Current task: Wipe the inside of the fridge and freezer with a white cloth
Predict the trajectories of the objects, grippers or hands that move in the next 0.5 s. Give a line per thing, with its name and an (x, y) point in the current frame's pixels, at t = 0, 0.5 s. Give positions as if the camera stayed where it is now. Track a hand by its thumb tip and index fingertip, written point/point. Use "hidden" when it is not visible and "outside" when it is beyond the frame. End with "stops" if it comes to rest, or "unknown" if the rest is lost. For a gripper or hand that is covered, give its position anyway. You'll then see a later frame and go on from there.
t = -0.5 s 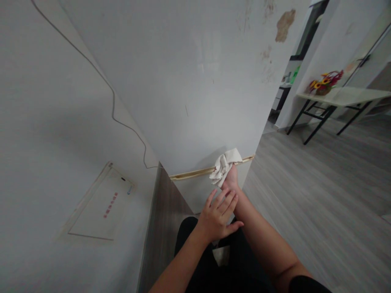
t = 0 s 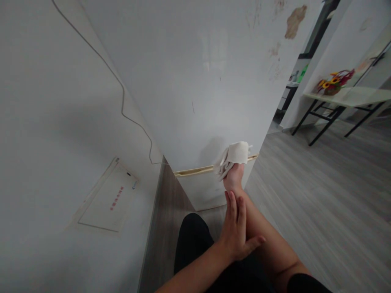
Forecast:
white cloth: (234, 157) (219, 174)
left hand: (264, 239)/(240, 199) (218, 187)/(213, 176)
right hand: (233, 158)/(232, 160) (221, 174)/(220, 171)

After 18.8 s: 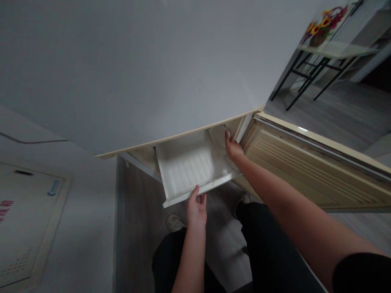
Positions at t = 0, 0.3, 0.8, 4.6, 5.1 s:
white cloth: (218, 138) (222, 140) (240, 172) (193, 196) (194, 166)
white plastic freezer drawer: (195, 167) (195, 165) (198, 163) (198, 164) (194, 150)
left hand: (199, 187)/(196, 188) (199, 186)/(196, 187) (198, 186)/(196, 187) (167, 198)/(172, 194) (171, 194)/(154, 189)
right hand: (223, 143)/(225, 132) (230, 151)/(231, 142) (245, 184)/(248, 169) (181, 202)/(175, 199) unknown

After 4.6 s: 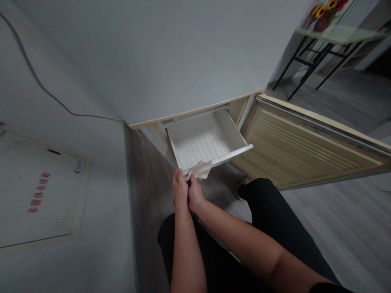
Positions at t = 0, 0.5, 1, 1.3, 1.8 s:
white cloth: (201, 170) (201, 146) (201, 126) (199, 153) (216, 166)
white plastic freezer drawer: (205, 143) (200, 133) (197, 123) stops
left hand: (180, 170)/(183, 169) (184, 165)/(168, 163) (197, 166)/(190, 162) (199, 163)/(185, 159) (217, 161)/(216, 162)

